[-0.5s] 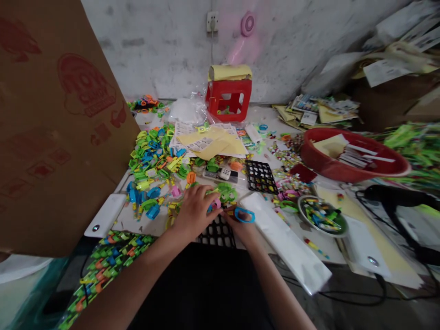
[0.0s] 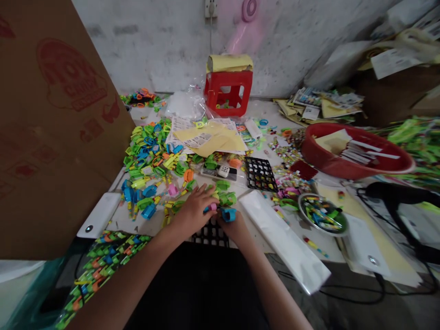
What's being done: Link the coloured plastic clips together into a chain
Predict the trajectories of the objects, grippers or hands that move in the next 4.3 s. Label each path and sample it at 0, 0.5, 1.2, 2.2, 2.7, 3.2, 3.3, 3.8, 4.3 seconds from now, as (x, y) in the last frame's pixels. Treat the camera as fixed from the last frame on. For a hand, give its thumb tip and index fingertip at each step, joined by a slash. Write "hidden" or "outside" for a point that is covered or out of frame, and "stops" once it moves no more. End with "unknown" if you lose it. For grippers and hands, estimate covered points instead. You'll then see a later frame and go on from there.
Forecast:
blue clip with striped stem: (228, 214) (225, 216) hidden (221, 209) stops
blue clip with striped stem: (148, 211) (148, 211) (148, 211) (148, 211) (173, 257) (252, 223) (248, 222) (230, 212) (229, 205)
left hand: (213, 210)/(219, 203) (221, 228)/(218, 206) (219, 213)/(222, 195) (149, 211)/(147, 210) (169, 264)/(177, 251) (223, 227)/(229, 210) (226, 219)/(232, 198) (240, 223)/(236, 192) (241, 213)/(237, 191)

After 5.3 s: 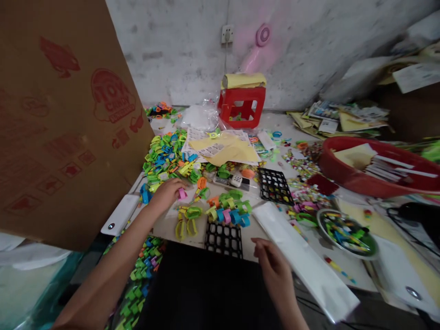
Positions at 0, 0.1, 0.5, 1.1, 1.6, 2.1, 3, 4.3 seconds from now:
pink clip with striped stem: (182, 193) (181, 198) (199, 256) (172, 194) (177, 193) stops
yellow clip with striped stem: (192, 227) (192, 227) (192, 227) (192, 227) (217, 243) (276, 257) (262, 257) (261, 251)
yellow clip with striped stem: (180, 229) (180, 229) (180, 229) (180, 229) (188, 232) (187, 231) (205, 223) (211, 217)
left hand: (180, 192)/(187, 192) (180, 197)/(187, 195) (197, 251)/(206, 242) (167, 209)/(169, 193) (176, 226)/(182, 223) (184, 233)/(185, 228) (207, 230)/(211, 228) (214, 223)/(211, 207)
right hand: (256, 243)/(250, 241) (237, 253)/(233, 247) (206, 275)/(201, 266) (195, 248)/(191, 233) (222, 252)/(222, 251) (275, 264)/(283, 265) (217, 258)/(216, 239) (238, 234)/(240, 236)

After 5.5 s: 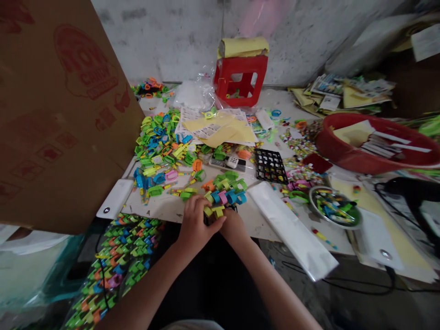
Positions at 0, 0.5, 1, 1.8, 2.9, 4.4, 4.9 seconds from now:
black plastic grid rack: (227, 210) (231, 209) (234, 210) (222, 219) stops
yellow clip with striped stem: (219, 212) (209, 211) (212, 210) (216, 209) stops
green clip with striped stem: (185, 195) (185, 195) (185, 195) (187, 198) (241, 221) (219, 211) (216, 211)
left hand: (222, 216)/(214, 205) (213, 212)/(212, 200) (217, 207)/(213, 203) (175, 199)/(178, 195) (219, 211)/(224, 197) (224, 211)/(225, 194) (219, 208)/(223, 192)

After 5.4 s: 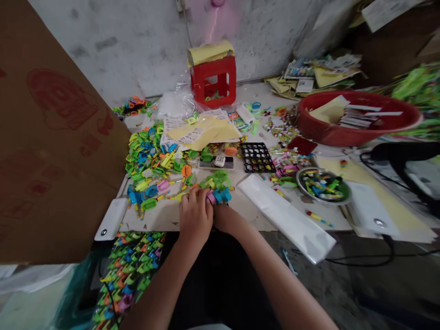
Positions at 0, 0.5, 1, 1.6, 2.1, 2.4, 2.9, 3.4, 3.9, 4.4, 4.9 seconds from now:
yellow clip with striped stem: (181, 196) (181, 196) (181, 196) (181, 196) (181, 196) (181, 196) (181, 196) (169, 194) (245, 233) (245, 216) (244, 216)
left hand: (207, 200)/(209, 189) (222, 205)/(216, 184) (231, 205)/(217, 177) (191, 195)/(189, 183) (196, 192)/(200, 183) (192, 190)/(199, 182) (162, 206)/(165, 193) (161, 208)/(160, 207) (201, 240)/(200, 230) (203, 212)/(204, 210) (202, 214)/(202, 212)

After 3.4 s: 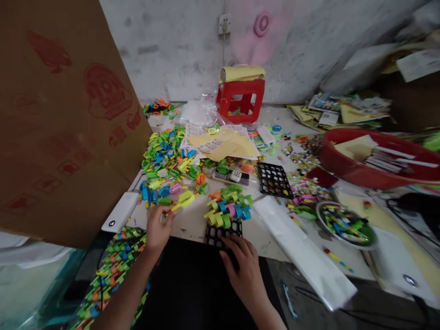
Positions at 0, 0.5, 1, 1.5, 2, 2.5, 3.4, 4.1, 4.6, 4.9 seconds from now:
yellow clip with striped stem: (186, 198) (261, 257) (259, 238) (258, 238) (258, 228) (252, 224) stops
blue clip with striped stem: (164, 192) (164, 192) (164, 192) (164, 192) (164, 189) (178, 258) (185, 225) (207, 234) (207, 228) (207, 229)
left hand: (175, 210)/(174, 209) (213, 253)/(214, 243) (214, 224)/(214, 221) (212, 226)/(212, 224) (167, 189)/(168, 182) (167, 264)/(185, 260) (206, 234)/(205, 230) (207, 236)/(213, 236) (209, 236)/(215, 236) (178, 218)/(179, 212)
right hand: (224, 251)/(221, 237) (234, 242)/(233, 243) (237, 228)/(236, 232) (235, 231)/(235, 233) (267, 223)/(254, 212) (212, 286)/(209, 254) (221, 262)/(218, 240) (223, 264)/(218, 246) (220, 265)/(218, 245) (219, 265)/(218, 244)

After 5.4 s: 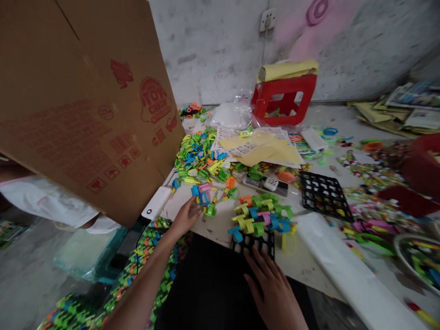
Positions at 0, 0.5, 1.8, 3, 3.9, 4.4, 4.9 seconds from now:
left hand: (198, 210)/(196, 196) (195, 193)/(195, 173) (214, 175)/(210, 162) unknown
right hand: (247, 274)/(245, 252) (246, 275)/(244, 252) (248, 274)/(245, 253) (249, 274)/(246, 253) (249, 274)/(244, 252) (251, 275)/(245, 252) (263, 277)/(253, 261)

